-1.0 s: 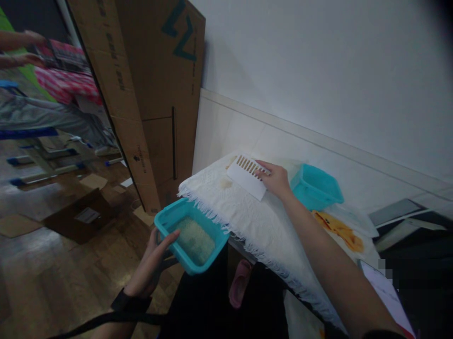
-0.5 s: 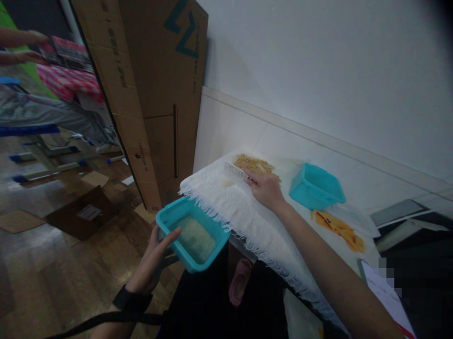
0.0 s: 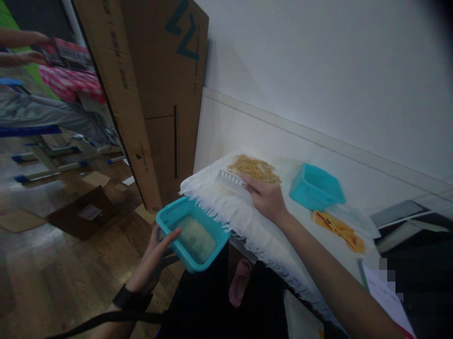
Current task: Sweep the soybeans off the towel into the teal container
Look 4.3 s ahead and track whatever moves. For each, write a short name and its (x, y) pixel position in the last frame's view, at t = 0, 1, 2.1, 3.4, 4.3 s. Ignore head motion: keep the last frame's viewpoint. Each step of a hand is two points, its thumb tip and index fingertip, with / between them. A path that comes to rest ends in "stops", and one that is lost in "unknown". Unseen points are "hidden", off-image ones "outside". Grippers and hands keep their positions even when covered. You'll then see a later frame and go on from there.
white slotted plastic scraper: (232, 184) (228, 187) (255, 204) (234, 219) (240, 204)
right hand: (247, 186)/(237, 177) (243, 189)/(234, 184) (259, 201)/(259, 194) (245, 211)/(242, 201) (247, 199)/(245, 191)

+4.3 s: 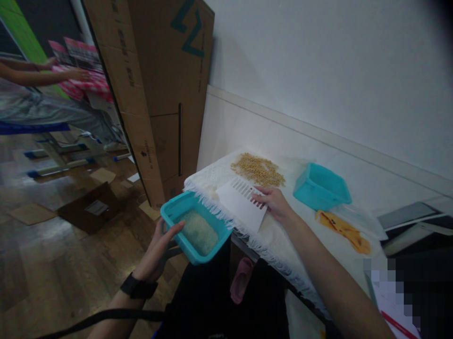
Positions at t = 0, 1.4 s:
white slotted plastic scraper: (243, 202) (238, 190)
right hand: (250, 197)/(248, 189) (245, 185)/(244, 180)

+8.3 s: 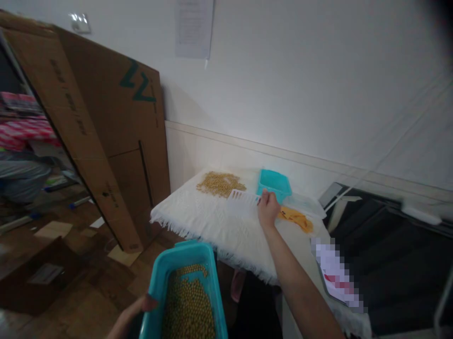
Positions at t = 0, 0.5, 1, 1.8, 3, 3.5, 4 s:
white slotted plastic scraper: (244, 202) (250, 194) (248, 195) (247, 194) (238, 195) (233, 198) (247, 193)
teal container with soybeans: hidden (189, 299) (187, 293) (186, 291) hidden hidden (187, 290)
right hand: (264, 189)/(262, 198) (260, 199)/(265, 195) (257, 200)/(256, 201) (255, 201)/(255, 203) (247, 201)/(247, 201) (242, 201)/(243, 200) (255, 195)/(256, 195)

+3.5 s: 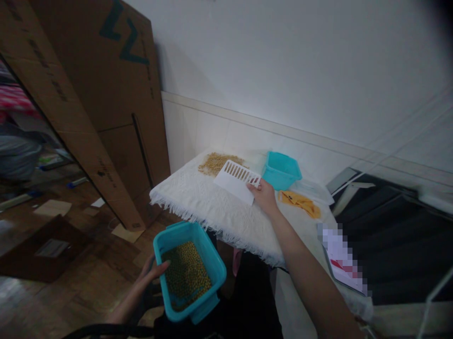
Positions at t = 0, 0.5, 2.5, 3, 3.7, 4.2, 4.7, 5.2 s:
white slotted plastic scraper: (237, 181) (253, 176) (245, 180) (242, 180) stops
right hand: (247, 184)/(248, 183) (262, 178)/(262, 178) (254, 183)/(255, 184) (254, 183)/(254, 184) stops

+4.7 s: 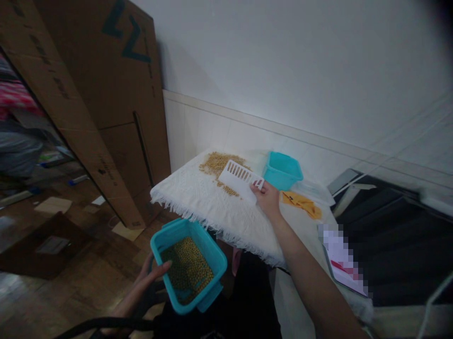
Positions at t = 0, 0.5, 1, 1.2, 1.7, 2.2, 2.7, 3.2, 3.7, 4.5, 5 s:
white slotted plastic scraper: (240, 180) (241, 179) (237, 181) (236, 181) (254, 178) (265, 203) (259, 207) (256, 209) (255, 211) (253, 218) (234, 228)
teal container with soybeans: (189, 266) (189, 267) (189, 267) (190, 267) (190, 262) (194, 260) (196, 258) (194, 254) stops
left hand: (175, 257)/(161, 247) (174, 257)/(163, 245) (175, 257)/(163, 245) (176, 257)/(163, 246) (177, 256)/(161, 246) (184, 255)/(170, 243) (185, 252)/(170, 242) (183, 248)/(168, 240) (182, 247)/(166, 238) stops
right hand: (250, 184)/(251, 185) (251, 184)/(252, 185) (249, 187)/(249, 189) (248, 187)/(249, 191) (261, 184)/(264, 181) (273, 206)/(284, 197) (267, 209)/(277, 202) (265, 212)/(275, 205) (262, 213)/(273, 205) (261, 221)/(271, 212) (247, 226)/(254, 214)

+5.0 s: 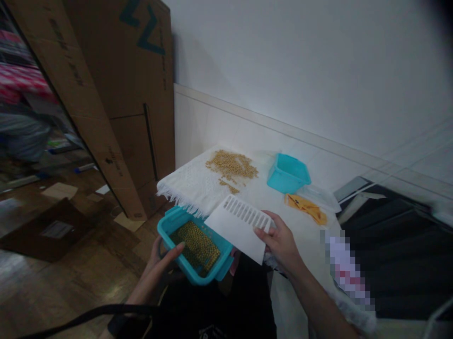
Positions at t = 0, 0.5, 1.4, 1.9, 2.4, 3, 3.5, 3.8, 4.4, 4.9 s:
white slotted plastic scraper: (240, 226) (263, 200) (255, 205) (240, 217) (251, 207) (261, 196) (258, 195) (258, 196) (244, 198) (229, 202)
left hand: (188, 241)/(168, 229) (186, 240)/(169, 230) (186, 240)/(168, 230) (187, 242)/(171, 230) (185, 242)/(169, 230) (185, 242)/(171, 231) (186, 241)/(170, 230) (185, 241)/(169, 230) (185, 236)/(171, 227) (183, 232)/(169, 222)
right hand: (254, 226)/(260, 214) (273, 205)/(283, 195) (265, 207)/(273, 199) (257, 217)/(262, 204) unknown

